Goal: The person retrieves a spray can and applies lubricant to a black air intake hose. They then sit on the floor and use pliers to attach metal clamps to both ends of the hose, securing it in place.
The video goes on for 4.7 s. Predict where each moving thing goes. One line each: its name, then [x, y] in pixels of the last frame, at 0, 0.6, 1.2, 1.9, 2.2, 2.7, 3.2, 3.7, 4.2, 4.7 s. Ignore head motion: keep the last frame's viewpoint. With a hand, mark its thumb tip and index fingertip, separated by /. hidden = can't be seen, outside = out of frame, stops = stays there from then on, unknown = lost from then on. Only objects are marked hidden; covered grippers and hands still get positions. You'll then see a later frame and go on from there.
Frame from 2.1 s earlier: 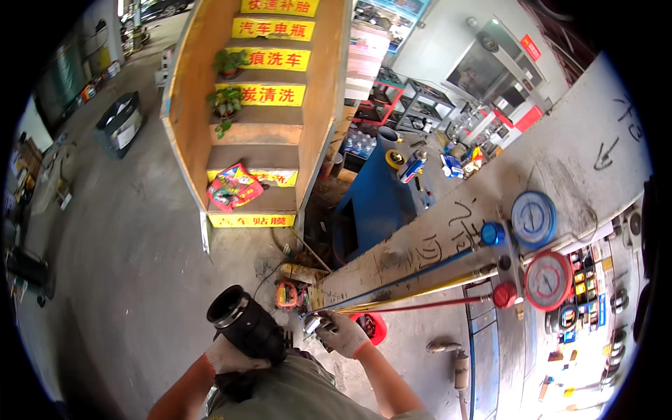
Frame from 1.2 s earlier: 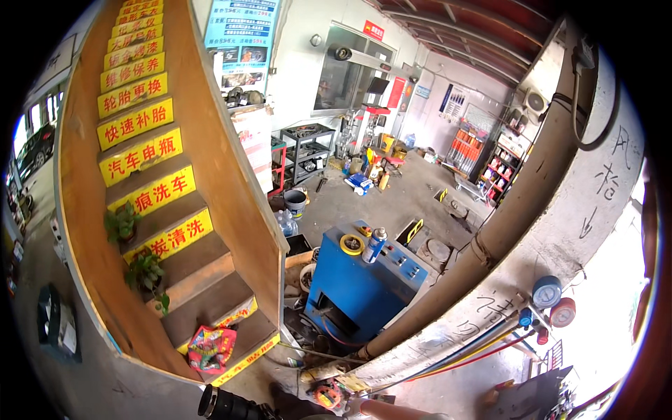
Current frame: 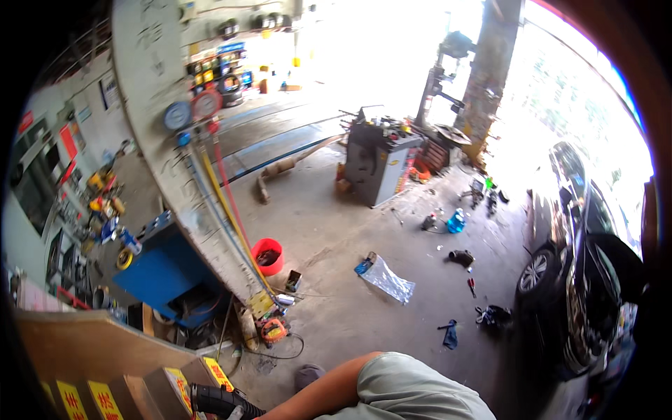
black ribbed air intake hose: [226, 405] [384, 361] [484, 372] [534, 414] outside outside hidden hidden hidden hidden
left hand: [239, 404]/[230, 394] [385, 385]/[381, 366] [483, 390]/[488, 373] [542, 413]/[534, 414] outside unknown

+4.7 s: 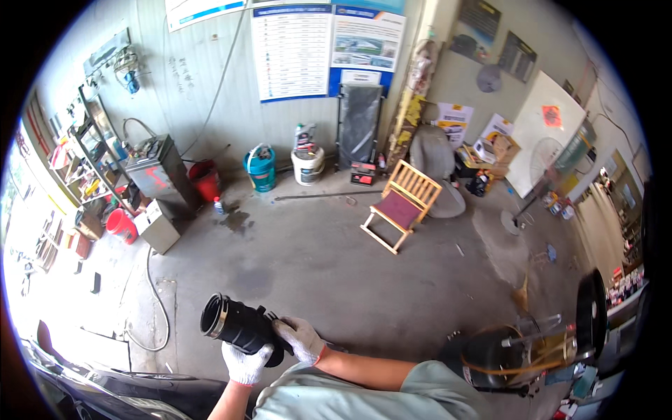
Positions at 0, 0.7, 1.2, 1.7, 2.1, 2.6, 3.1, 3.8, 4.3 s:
black ribbed air intake hose: [247, 329] [141, 265] [133, 255] [147, 311] [209, 358] outside outside hidden hidden
left hand: [271, 347]/[252, 319] [158, 265]/[147, 249] [137, 239]/[124, 244] [163, 309]/[166, 328] [206, 329]/[199, 361] outside outside unknown
right hand: [274, 322]/[269, 329] [150, 244]/[154, 254] [144, 246]/[150, 259] [147, 281]/[134, 289] [207, 339]/[199, 345] outside outside unknown

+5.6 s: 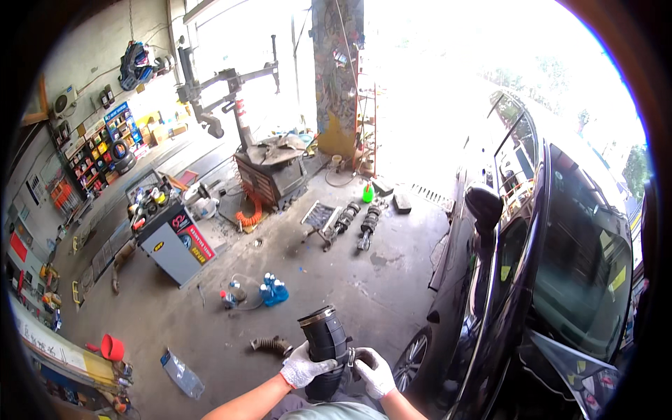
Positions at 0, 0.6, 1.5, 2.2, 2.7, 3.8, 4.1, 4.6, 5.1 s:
black ribbed air intake hose: [326, 352] [350, 218] [337, 159] [276, 168] [233, 182] [148, 234] [117, 251] [91, 259] [74, 262]
left hand: [336, 363]/[335, 340] [352, 224]/[359, 214] [348, 161]/[339, 159] [284, 163]/[273, 162] [237, 173]/[227, 172] [135, 228]/[136, 234] [106, 253]/[106, 257] [82, 261]/[83, 265] [71, 277]/[72, 280]
right hand: [355, 362]/[352, 352] [358, 233]/[353, 239] [350, 161]/[353, 164] [291, 166]/[289, 169] [247, 188]/[245, 191] [163, 232]/[163, 237] [130, 250]/[129, 256] [101, 261]/[102, 264] [96, 258]/[98, 256]

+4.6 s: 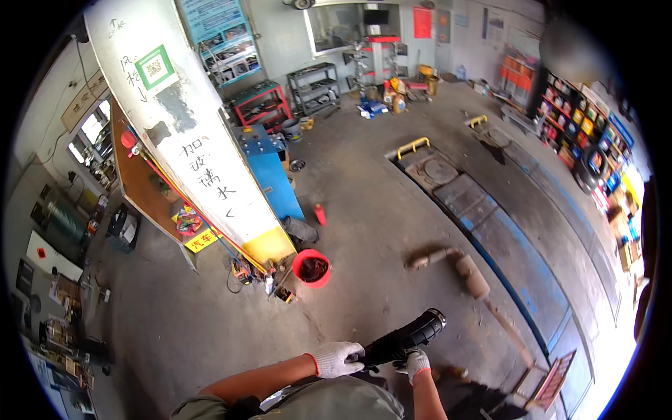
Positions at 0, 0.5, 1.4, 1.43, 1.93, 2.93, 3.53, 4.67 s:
black ribbed air intake hose: [399, 342] [421, 225] [425, 121] [422, 117] [393, 116] [337, 118] [332, 121] [340, 157]
left hand: [361, 365]/[361, 354] [374, 244]/[373, 237] [335, 156]/[331, 164] [337, 158]/[332, 165] [327, 139]/[325, 146] [342, 108]/[329, 115] [331, 104]/[320, 119] [336, 145]/[331, 166]
right hand: [409, 347]/[402, 346] [439, 283]/[446, 280] [397, 136]/[400, 137] [394, 133]/[397, 134] [373, 120]/[376, 123] [340, 115]/[338, 120] [340, 125]/[340, 131] [332, 149]/[336, 162]

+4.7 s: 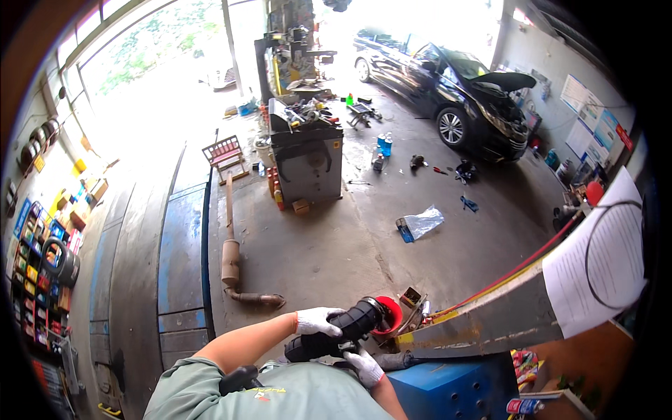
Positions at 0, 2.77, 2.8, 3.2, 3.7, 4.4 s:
black ribbed air intake hose: [336, 331] [292, 179] [291, 179] [287, 182] [258, 200] [217, 333]
left hand: [340, 336]/[352, 319] [277, 170]/[267, 171] [274, 173]/[264, 174] [277, 179]/[267, 184] [285, 220]/[262, 219] [240, 330]/[225, 345]
right hand: [344, 356]/[342, 339] [287, 167]/[290, 177] [287, 168]/[289, 177] [286, 170]/[289, 184] [256, 185]/[264, 191] [208, 299]/[221, 315]

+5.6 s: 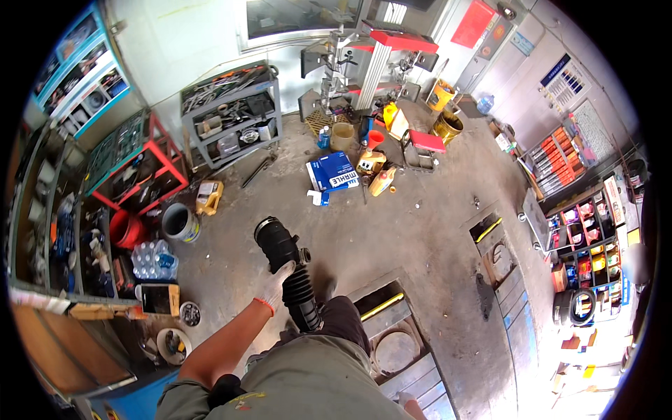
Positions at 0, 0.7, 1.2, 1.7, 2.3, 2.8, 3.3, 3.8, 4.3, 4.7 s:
black ribbed air intake hose: [291, 273] [310, 157] [319, 164] [337, 178] [321, 175] [244, 168] [200, 225] [185, 274] [213, 380] outside
red and white spray can: hidden [369, 149] [369, 149] [373, 151] [349, 156] [307, 119] [210, 177] [179, 236] [182, 314] [179, 404]
left hand: [290, 260]/[290, 256] [318, 157]/[307, 154] [336, 164]/[318, 166] [354, 174]/[337, 181] [337, 173]/[320, 180] [240, 167]/[238, 171] [179, 239]/[189, 219] [167, 301]/[171, 273] [204, 405]/[199, 387] outside
right hand: [393, 390]/[393, 392] [375, 164]/[379, 166] [362, 152]/[371, 155] [366, 148]/[377, 151] [349, 154]/[359, 155] [311, 94]/[289, 99] [187, 171]/[177, 156] [153, 243]/[145, 242] [166, 330]/[151, 338] [191, 404]/outside

